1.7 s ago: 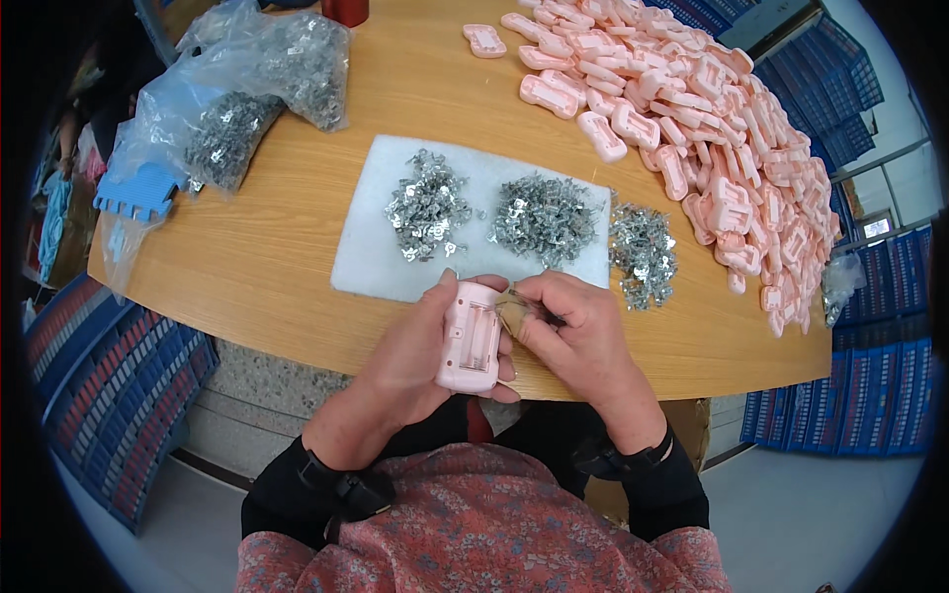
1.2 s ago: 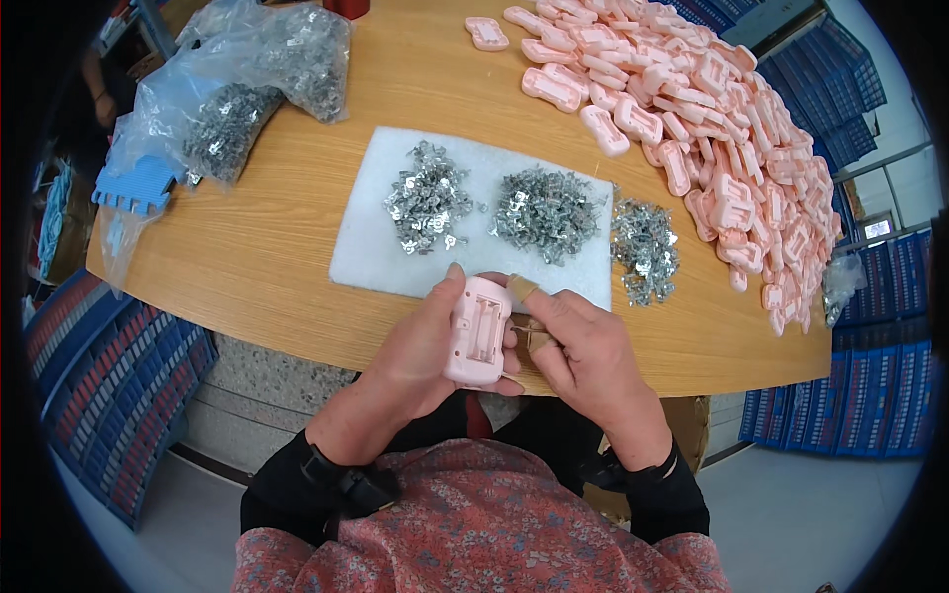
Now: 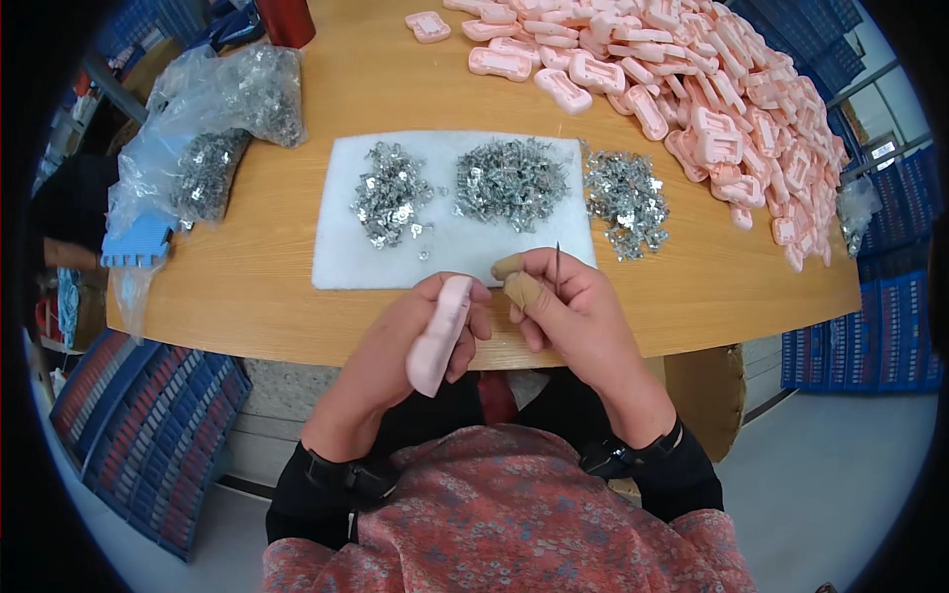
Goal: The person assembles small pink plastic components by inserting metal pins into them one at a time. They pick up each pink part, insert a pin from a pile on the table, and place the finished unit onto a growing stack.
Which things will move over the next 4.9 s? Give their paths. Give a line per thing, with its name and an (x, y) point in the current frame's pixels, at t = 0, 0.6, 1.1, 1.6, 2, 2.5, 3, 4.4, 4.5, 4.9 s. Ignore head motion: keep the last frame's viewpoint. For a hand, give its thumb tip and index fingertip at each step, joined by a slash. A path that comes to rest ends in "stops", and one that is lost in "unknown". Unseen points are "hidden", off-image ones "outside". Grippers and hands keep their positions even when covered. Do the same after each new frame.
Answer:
pink plastic battery casing: (439, 335) (435, 348) (423, 336) (444, 301) (385, 309) (400, 298) (422, 290) (483, 270) (481, 268) (489, 260)
metal tweezers: (558, 270) (526, 283) (572, 269) (552, 242) (537, 223) (630, 249) (562, 241) (564, 292) stops
small metal battery contact: hidden hidden hidden hidden hidden hidden (535, 230) (526, 283) (526, 284) (535, 286)
left hand: (464, 308)/(483, 299) (439, 304)/(490, 315) (428, 300)/(476, 289) (436, 300)/(443, 258) (397, 305)/(411, 255) (370, 261)/(430, 250) (450, 281)/(458, 250) (519, 281)/(516, 228) (520, 283)/(515, 226) (528, 294)/(528, 233)
right hand: (511, 288)/(501, 281) (491, 320)/(480, 294) (527, 297)/(520, 276) (483, 342)/(477, 315) (533, 233)/(527, 208) (614, 251)/(612, 235) (550, 250)/(550, 232) (547, 299)/(549, 274) (547, 301)/(549, 276) (554, 300)/(554, 284)

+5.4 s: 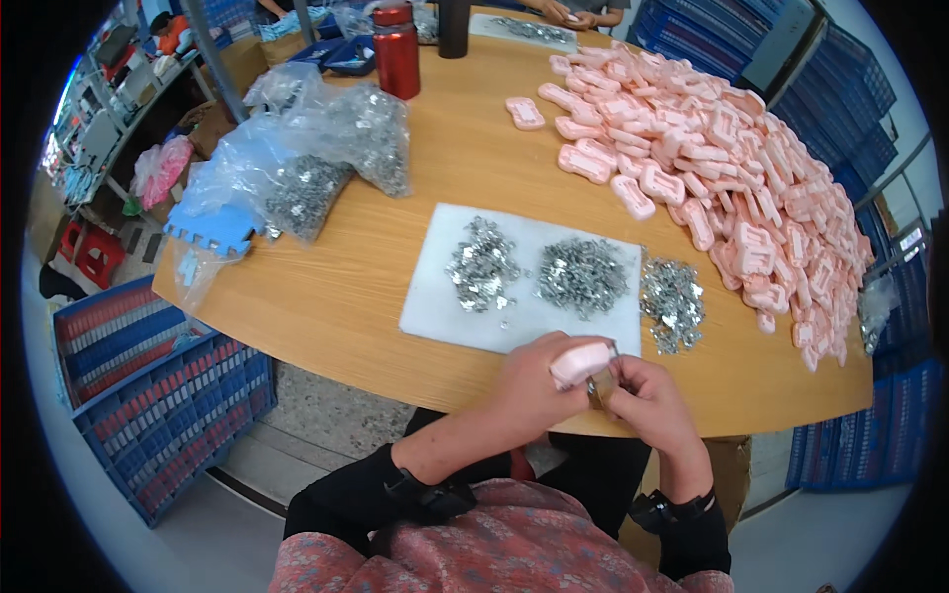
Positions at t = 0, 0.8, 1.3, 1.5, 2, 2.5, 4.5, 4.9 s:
pink plastic battery casing: (581, 363) (550, 385) (556, 389) (556, 396) (555, 404) (514, 403) (640, 494) (686, 510)
metal tweezers: (618, 374) (590, 361) (616, 348) (616, 352) (622, 354) (606, 363) hidden hidden
left hand: (583, 379)/(598, 342) (539, 332)/(583, 358) (544, 336)/(584, 355) (548, 350)/(566, 342) (550, 379)/(568, 356) (535, 372)/(564, 379) (660, 490)/(656, 492) (700, 375)/(690, 371)
right hand: (602, 393)/(601, 393) (577, 374)/(582, 352) (592, 361)/(595, 346) (588, 366)/(581, 368) (590, 370)/(583, 369) (570, 385)/(573, 366) (679, 498)/(669, 485) (704, 502)/(697, 508)

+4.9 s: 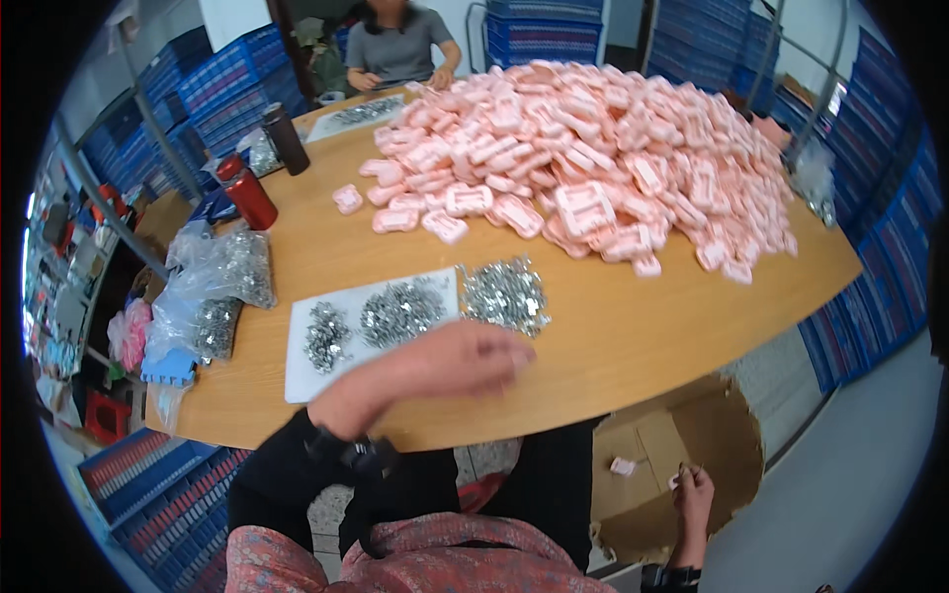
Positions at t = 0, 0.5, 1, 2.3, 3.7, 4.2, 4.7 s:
pink plastic battery casing: (396, 221) (399, 220) (395, 233) (382, 386) (383, 407) (414, 358) (408, 359)
metal tweezers: hidden hidden hidden (463, 401) (495, 338) (474, 342) (467, 349)
small metal battery contact: hidden hidden hidden hidden (480, 333) (449, 362) (434, 352)
left hand: (518, 362)/(524, 361) (393, 233)/(395, 227) (389, 248)/(387, 245) (352, 357)/(393, 337) (362, 374)/(391, 364) (422, 363)/(424, 324) (411, 345)/(413, 314)
right hand: (686, 467)/(681, 476) (679, 423)/(673, 429) (639, 402)/(638, 402) (451, 407)/(450, 394) (494, 345)/(492, 333) (460, 364)/(462, 360) (438, 364)/(438, 353)

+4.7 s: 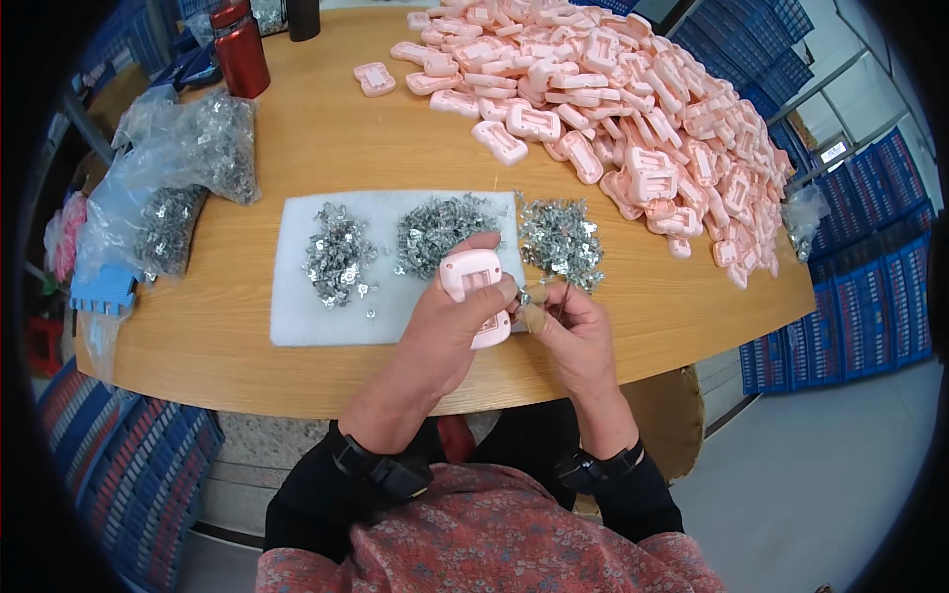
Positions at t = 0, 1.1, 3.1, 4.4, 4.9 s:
pink plastic battery casing: (476, 296) (473, 340) (477, 346) (475, 351) (498, 353)
metal tweezers: (564, 301) (551, 312) (508, 325) (521, 350) (553, 301)
small metal battery contact: (522, 296) (516, 315) (481, 322) (482, 327) hidden
left hand: (508, 286)/(494, 243) (446, 278)/(509, 290) (460, 288)/(509, 297) (455, 290)/(503, 297) (469, 304)/(502, 305)
right hand: (524, 311)/(522, 297) (528, 329)/(538, 316) (512, 342)/(514, 321) (517, 352)/(509, 321) (516, 314)/(507, 312)

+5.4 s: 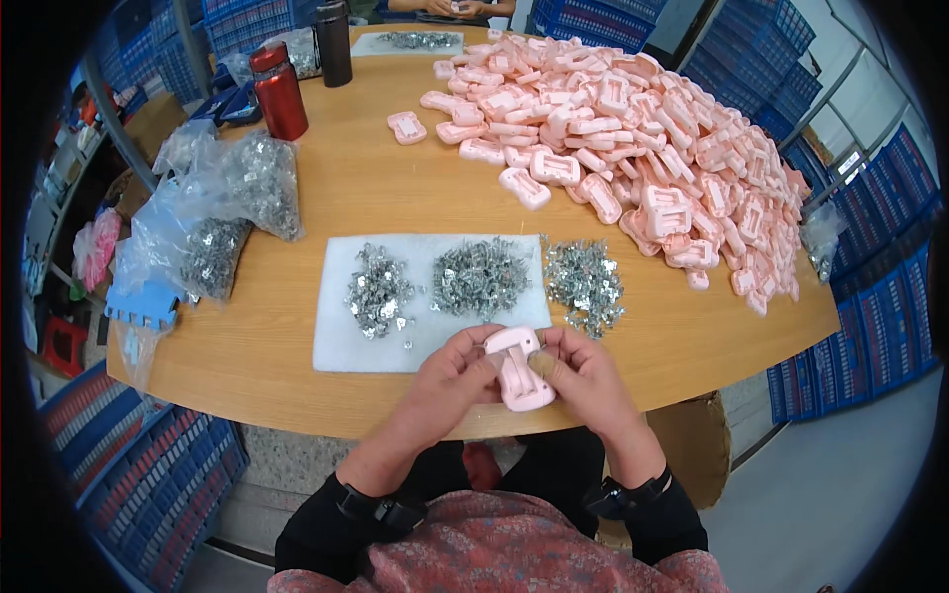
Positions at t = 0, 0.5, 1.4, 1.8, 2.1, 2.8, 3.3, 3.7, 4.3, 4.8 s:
pink plastic battery casing: (519, 369) (520, 381) (457, 363) (521, 362) (492, 407) (390, 369) (406, 340) (426, 348) (447, 376) (453, 382)
metal tweezers: (569, 339) (564, 345) (531, 394) (564, 398) (544, 404) (450, 303) (478, 331) (500, 321) (481, 347) (511, 339)
small metal battery contact: hidden hidden hidden hidden hidden (430, 303) (443, 333) (466, 342) (449, 349) (460, 358)
left hand: (495, 355)/(505, 333) (486, 361)/(504, 337) (475, 342)/(498, 328) (496, 374)/(503, 337) (496, 408)/(516, 364) (399, 351)/(408, 322) (432, 334)/(418, 292) (453, 345)/(442, 302) (421, 332)/(471, 326) (426, 334)/(478, 333)
right hand: (535, 356)/(528, 342) (531, 362)/(519, 356) (501, 392)/(491, 351) (531, 393)/(539, 358) (525, 408)/(515, 381) (452, 308)/(447, 295) (469, 341)/(466, 324) (479, 341)/(472, 340) (468, 359)/(460, 338) (482, 349)/(480, 329)

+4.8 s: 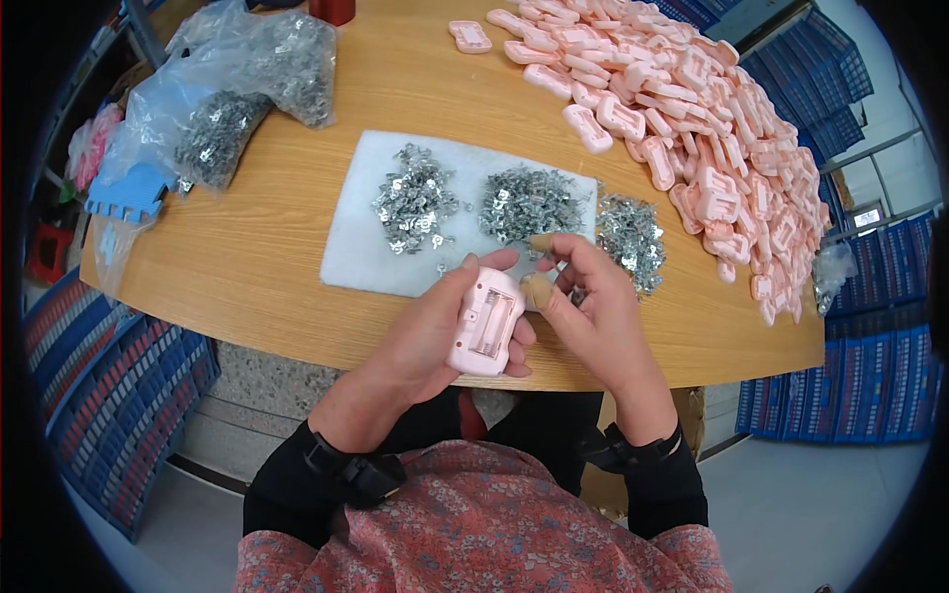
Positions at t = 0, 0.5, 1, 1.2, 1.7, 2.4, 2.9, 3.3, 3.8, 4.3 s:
pink plastic battery casing: (486, 322) (509, 338) (468, 321) (468, 327) (458, 317) (412, 37) (411, 26) (406, 30) (404, 36) (402, 42)
metal tweezers: (568, 285) (579, 278) (567, 296) (568, 287) (561, 279) (644, 342) (639, 358) stops
left hand: (468, 259)/(523, 270) (499, 313)/(517, 285) (476, 275)/(518, 271) (474, 275)/(515, 261) (468, 276)/(513, 250) (417, 33)/(430, 38) (408, 24)/(419, 23) (400, 27)/(413, 28) (397, 29)/(413, 34) (397, 40)/(409, 39)
right hand: (533, 290)/(534, 266) (541, 287)/(532, 290) (518, 304)/(524, 267) (517, 302)/(518, 280) (519, 296)/(506, 291) (631, 338)/(636, 330) (628, 350)/(639, 345) stops

